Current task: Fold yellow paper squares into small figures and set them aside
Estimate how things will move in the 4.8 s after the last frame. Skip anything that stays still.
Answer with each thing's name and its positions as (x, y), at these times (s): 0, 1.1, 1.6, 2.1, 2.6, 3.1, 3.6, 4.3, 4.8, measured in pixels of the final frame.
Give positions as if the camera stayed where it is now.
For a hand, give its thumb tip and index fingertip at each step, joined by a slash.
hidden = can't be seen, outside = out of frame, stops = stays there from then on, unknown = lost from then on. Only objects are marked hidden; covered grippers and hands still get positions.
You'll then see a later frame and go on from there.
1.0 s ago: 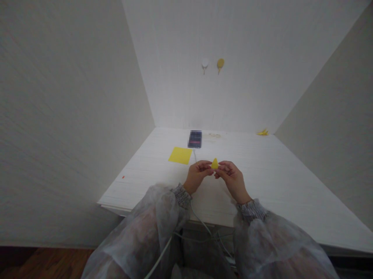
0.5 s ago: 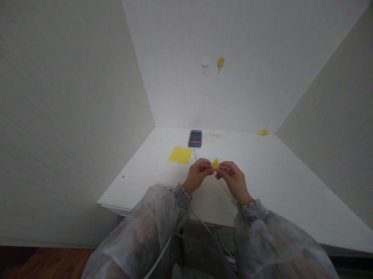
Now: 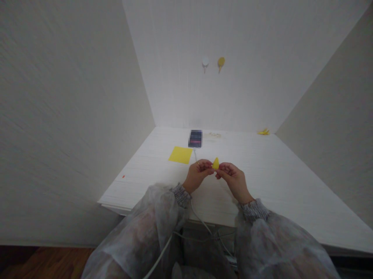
left hand: (215, 171)/(212, 165) (214, 175)/(213, 170) (214, 174)/(214, 172) (215, 173)/(210, 169) (215, 173)/(207, 169) (216, 173)/(205, 166) (215, 173)/(203, 166) (214, 169)/(213, 169) (215, 168)/(212, 167)
right hand: (218, 170)/(219, 167) (219, 173)/(217, 172) (221, 175)/(219, 175) (222, 174)/(219, 173) (219, 172)/(217, 172) (216, 173)/(216, 173) (215, 175)/(216, 175) (216, 172)/(217, 174) (218, 172)/(212, 171)

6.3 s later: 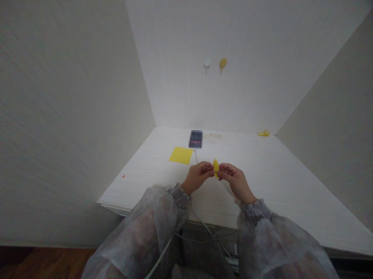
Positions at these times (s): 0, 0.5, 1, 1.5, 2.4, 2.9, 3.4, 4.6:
left hand: (215, 173)/(212, 169) (214, 173)/(213, 168) (215, 173)/(214, 172) (216, 175)/(211, 169) (217, 174)/(218, 170) (218, 174)/(220, 175) (215, 171)/(214, 171) (216, 173)/(215, 172)
right hand: (219, 172)/(219, 167) (219, 173)/(219, 169) (222, 175)/(221, 173) (222, 176)/(220, 176) (218, 173)/(219, 170) (218, 173)/(219, 174) (216, 172)/(216, 173) (216, 173)/(216, 177)

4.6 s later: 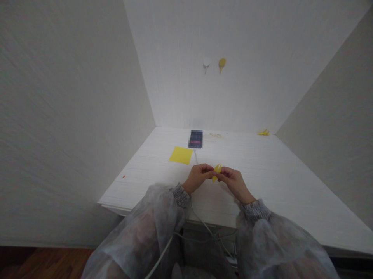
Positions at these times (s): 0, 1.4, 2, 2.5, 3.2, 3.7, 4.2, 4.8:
yellow origami crane: (217, 171) (217, 169) (214, 168) (215, 167) (215, 171) (216, 174) (214, 175) (212, 180)
right hand: (216, 173)/(216, 177) (218, 170)/(218, 169) (217, 171)/(214, 171) (219, 170)/(216, 171) (221, 169)/(215, 169) (220, 172)/(217, 165) (218, 173)/(216, 168) (220, 175)/(216, 175)

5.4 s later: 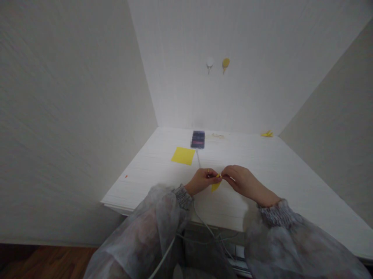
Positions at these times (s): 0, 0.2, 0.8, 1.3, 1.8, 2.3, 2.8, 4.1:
yellow origami crane: (216, 182) (216, 182) (217, 179) (218, 178) (218, 176) (219, 174) (218, 172) (217, 180)
left hand: (221, 180)/(220, 180) (221, 178)/(219, 178) (222, 175)/(220, 175) (222, 173)/(219, 174) (221, 171)/(218, 172) (221, 174)/(221, 174) (222, 173)/(221, 174) (222, 177)/(217, 178)

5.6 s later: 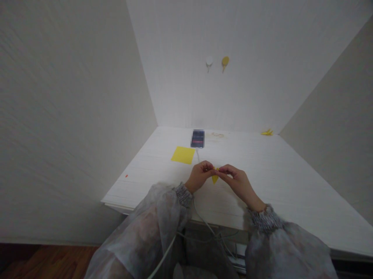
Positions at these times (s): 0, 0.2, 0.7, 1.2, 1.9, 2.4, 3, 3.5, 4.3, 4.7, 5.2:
yellow origami crane: (215, 176) (215, 176) (220, 171) (219, 173) (218, 178) (221, 182) (219, 177) (219, 176) (218, 174) (221, 178) (221, 177)
left hand: (218, 172)/(213, 170) (217, 172)/(214, 171) (220, 171)/(217, 168) (217, 173)/(216, 171) (218, 178)/(216, 176) (220, 179)/(218, 186) (217, 174)/(213, 180) (216, 172)/(212, 178) (215, 172)/(213, 179) (219, 175)/(216, 183) (217, 174)/(214, 182)
right hand: (218, 173)/(218, 173) (218, 172)/(218, 173) (227, 168)/(225, 170) (229, 168)/(223, 169) (220, 176)/(221, 180) (221, 178)/(223, 187) (222, 173)/(224, 181) (222, 171)/(224, 181) (223, 167)/(223, 171) (219, 169)/(223, 177) (219, 167)/(225, 176)

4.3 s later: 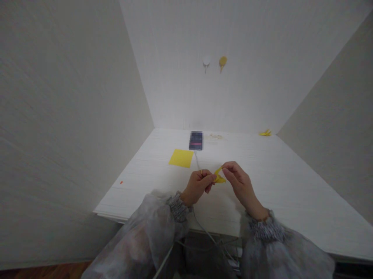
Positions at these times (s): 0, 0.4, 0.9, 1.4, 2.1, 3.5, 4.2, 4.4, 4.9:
yellow origami crane: (219, 177) (222, 181) (222, 181) (219, 173) (219, 175) (221, 180) (222, 186) stops
left hand: (215, 175)/(213, 183) (219, 178)/(216, 187) (217, 178)/(215, 186) (213, 172)/(212, 180) (213, 173)/(213, 182) (218, 176)/(216, 175) (223, 183)/(224, 180) stops
right hand: (224, 170)/(224, 173) (219, 172)/(224, 180) (219, 169)/(227, 179) (228, 167)/(222, 173) (221, 171)/(227, 181) (233, 175)/(227, 168) (229, 181)/(221, 175) (228, 181)/(223, 177) (228, 177)/(225, 175)

